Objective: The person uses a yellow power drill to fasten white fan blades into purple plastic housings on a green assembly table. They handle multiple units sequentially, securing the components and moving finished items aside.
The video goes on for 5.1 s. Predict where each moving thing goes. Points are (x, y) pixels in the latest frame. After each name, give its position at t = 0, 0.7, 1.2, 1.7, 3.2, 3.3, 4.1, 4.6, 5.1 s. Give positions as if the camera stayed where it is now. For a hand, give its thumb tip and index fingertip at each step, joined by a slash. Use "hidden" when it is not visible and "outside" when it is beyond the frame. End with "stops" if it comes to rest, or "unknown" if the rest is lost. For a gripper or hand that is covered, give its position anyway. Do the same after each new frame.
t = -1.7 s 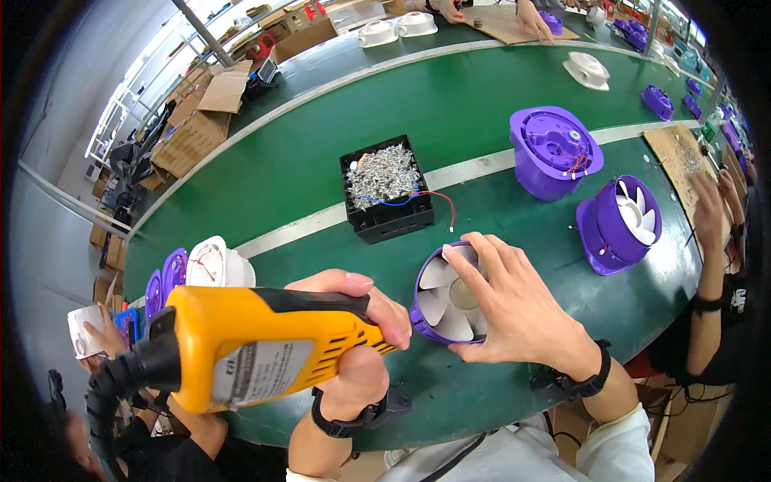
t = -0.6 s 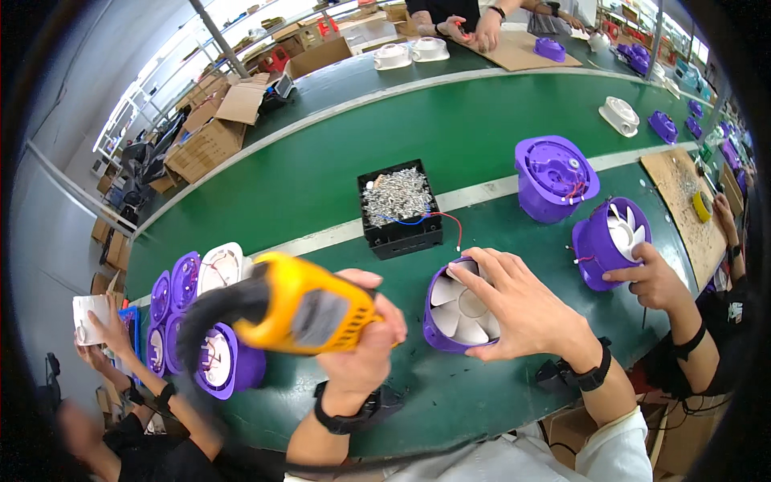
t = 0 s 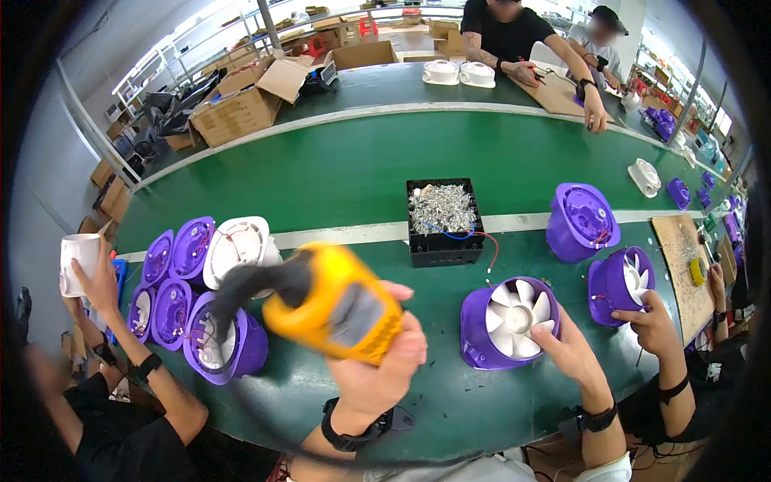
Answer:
yellow power drill: (335, 307) (457, 311) (435, 315) (340, 343) outside outside outside (243, 439) (255, 354)
purple fan housing: (510, 323) (511, 325) (576, 330) (663, 223) (638, 241) stops
white fan housing: (241, 252) (241, 252) (241, 252) (241, 252) (301, 266) (332, 274) (311, 319) stops
purple fan housing: (227, 341) (227, 341) (227, 341) (227, 341) (227, 341) (227, 341) (200, 375) (220, 426) (220, 426)
left hand: (421, 334)/(399, 285) (479, 332)/(465, 310) (474, 339)/(457, 295) (424, 369)/(389, 307) outside outside outside (267, 441)/(231, 416) (270, 381)/(248, 356)
right hand: (534, 330)/(544, 292) (533, 288)/(512, 306) (598, 325)/(601, 298) (637, 233)/(670, 200) (323, 212)/(326, 223) (355, 218)/(345, 236) (234, 329)/(240, 319) (251, 305)/(260, 285) (300, 326)/(303, 280)

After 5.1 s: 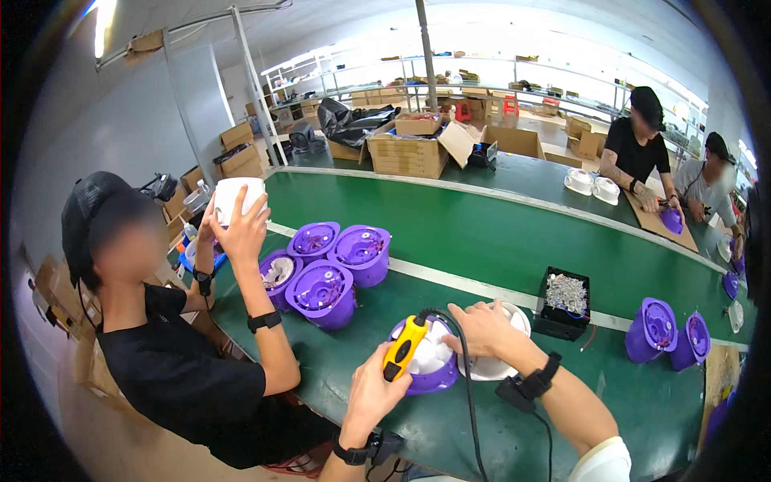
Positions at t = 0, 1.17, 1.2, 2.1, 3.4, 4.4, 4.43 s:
yellow power drill: (405, 348) (364, 410) (364, 407) (367, 418) (426, 380) (549, 387) (551, 385)
white fan housing: (496, 341) (496, 341) (496, 341) (496, 341) (550, 365) (577, 376) (577, 376)
purple fan housing: (322, 293) (372, 328) stops
purple fan housing: (360, 254) (360, 254) (360, 254) (402, 267) (416, 279) stops
left hand: (407, 373)/(395, 348) (381, 419)/(364, 389) (381, 417)/(364, 387) (383, 427)/(375, 392) (473, 399)/(448, 351) (556, 417)/(554, 371) (558, 415)/(555, 370)
right hand: (444, 342)/(456, 310) (386, 303)/(397, 309) (393, 309)/(407, 314) (427, 246)/(431, 260) (531, 393)/(534, 344) (568, 383)/(569, 358) (568, 384)/(570, 358)

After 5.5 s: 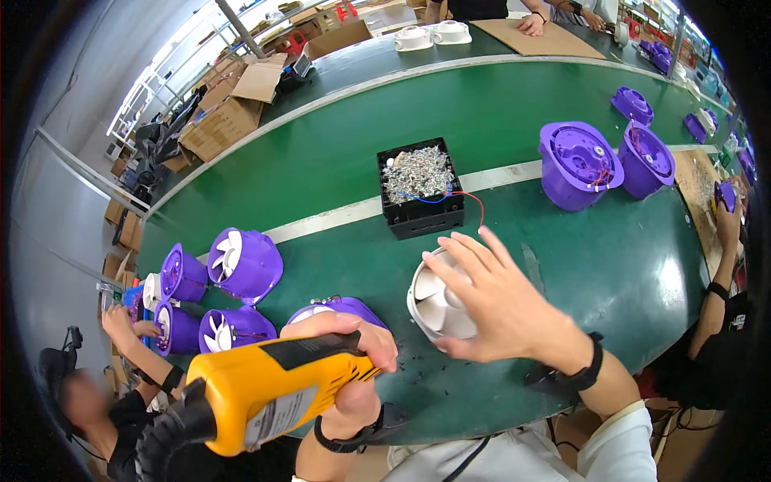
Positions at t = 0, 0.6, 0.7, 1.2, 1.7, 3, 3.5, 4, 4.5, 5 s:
yellow power drill: (279, 386) (284, 377) (286, 372) (295, 325) (267, 367) (296, 329) (273, 376) (245, 392) (255, 392) (265, 386)
white fan housing: (448, 298) (454, 297) (457, 296) (457, 301) (462, 305) (482, 294) (487, 284) (478, 290) (482, 291) (494, 285)
left hand: (344, 403)/(339, 314) (351, 411)/(362, 308) (355, 405)/(364, 307) (356, 369)/(367, 284) (326, 396)/(336, 297) (378, 361)/(372, 272) (328, 405)/(335, 303) (284, 424)/(299, 320) (289, 425)/(309, 326) (286, 417)/(306, 329)
right hand: (445, 339)/(438, 255) (465, 341)/(442, 266) (464, 341)/(441, 266) (464, 342)/(437, 267) (478, 348)/(454, 265) (489, 345)/(460, 269) (451, 344)/(442, 314) (437, 347)/(441, 332) (444, 348)/(440, 326) (442, 356)/(434, 336)

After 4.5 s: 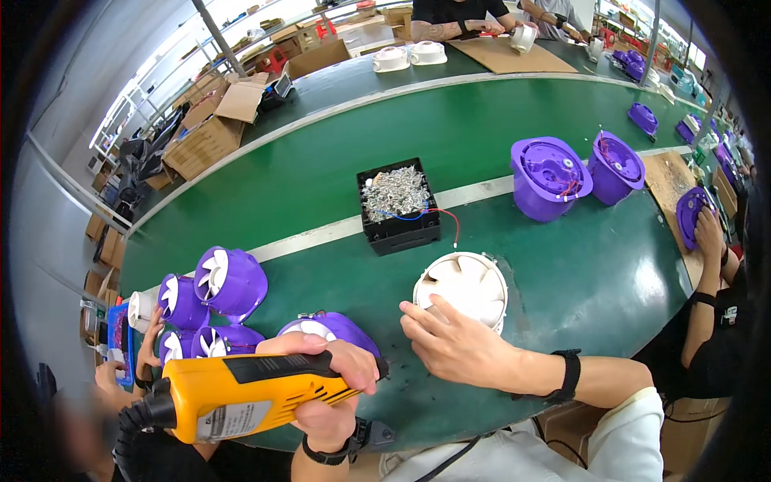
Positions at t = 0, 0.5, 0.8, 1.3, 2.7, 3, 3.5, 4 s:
yellow power drill: (259, 393) (268, 387) (279, 369) (313, 337) (318, 317) (335, 301) (334, 276) (272, 341)
white fan housing: (461, 296) (466, 293) (461, 296) (467, 307) (472, 299) (471, 299) (473, 304) (475, 308)
left hand: (295, 420)/(306, 332) (290, 414)/(303, 335) (311, 399)/(319, 317) (379, 363)/(380, 286) (384, 342)/(384, 266) (405, 325)/(394, 265) (408, 311)/(394, 251) (341, 361)/(347, 268)
right hand: (429, 355)/(424, 334) (427, 362)/(419, 344) (441, 334)/(454, 256) (477, 350)/(463, 273) (477, 350)/(463, 276) (475, 349)/(460, 274) (475, 353)/(462, 279) (490, 356)/(478, 331)

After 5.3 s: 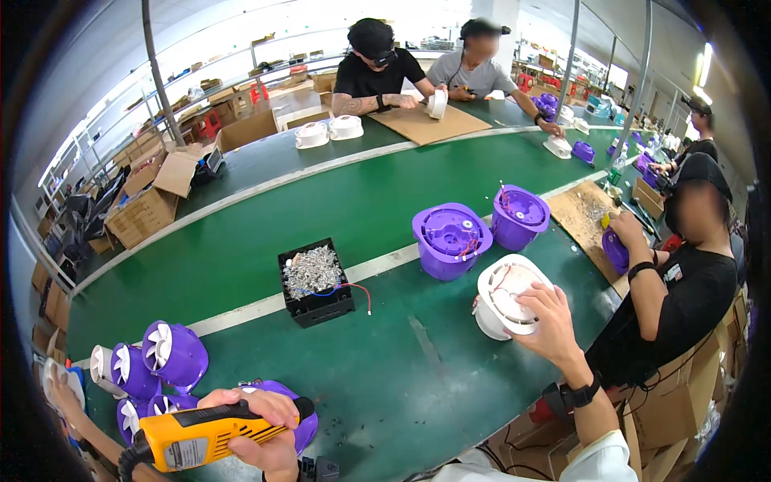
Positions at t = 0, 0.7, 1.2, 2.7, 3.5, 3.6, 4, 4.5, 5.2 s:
yellow power drill: (211, 434) (213, 432) outside (218, 464) (222, 381) (224, 374) (231, 373) (218, 355) (215, 405)
white fan housing: (512, 298) (525, 299) (541, 280) stops
purple fan housing: (283, 407) (283, 407) (283, 407) (440, 390) (358, 377) (358, 374) (358, 370) (361, 370) (356, 355)
left hand: (227, 446)/(225, 391) (232, 448)/(225, 392) outside/(186, 461) outside/(224, 428) (264, 397)/(269, 344) (266, 393)/(271, 342) (275, 388)/(284, 341) (273, 366)/(266, 322) (242, 430)/(251, 366)
right hand: (512, 330)/(524, 298) (523, 328)/(535, 297) (500, 344)/(512, 288) (438, 433)/(448, 422) (388, 405)/(347, 350) (391, 403)/(347, 348) (392, 401)/(349, 349) (383, 400)/(349, 345) (378, 390)/(353, 329)

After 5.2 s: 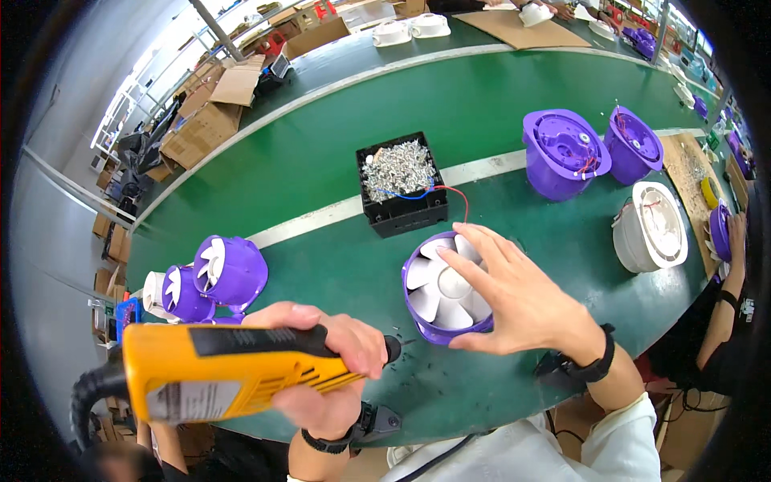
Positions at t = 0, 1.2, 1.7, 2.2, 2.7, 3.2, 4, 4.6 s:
yellow power drill: (235, 368) (258, 350) (250, 349) (256, 343) (218, 424) (221, 422) (327, 423) (383, 387)
purple fan housing: (452, 287) (479, 285) (468, 290) (459, 292) (469, 283) (469, 290) (485, 293) (507, 278)
left hand: (268, 413)/(301, 301) (324, 382)/(326, 258) (297, 381)/(301, 275) (296, 381)/(303, 279) (240, 463)/(210, 354) (222, 456)/(205, 366) (372, 475)/(401, 334) (420, 456)/(422, 315)
right hand: (465, 330)/(449, 247) (456, 338)/(463, 251) (468, 334)/(442, 247) (465, 332)/(442, 251) (396, 320)/(398, 306) (396, 321)/(396, 304) (465, 289)/(448, 258) (464, 288)/(446, 255)

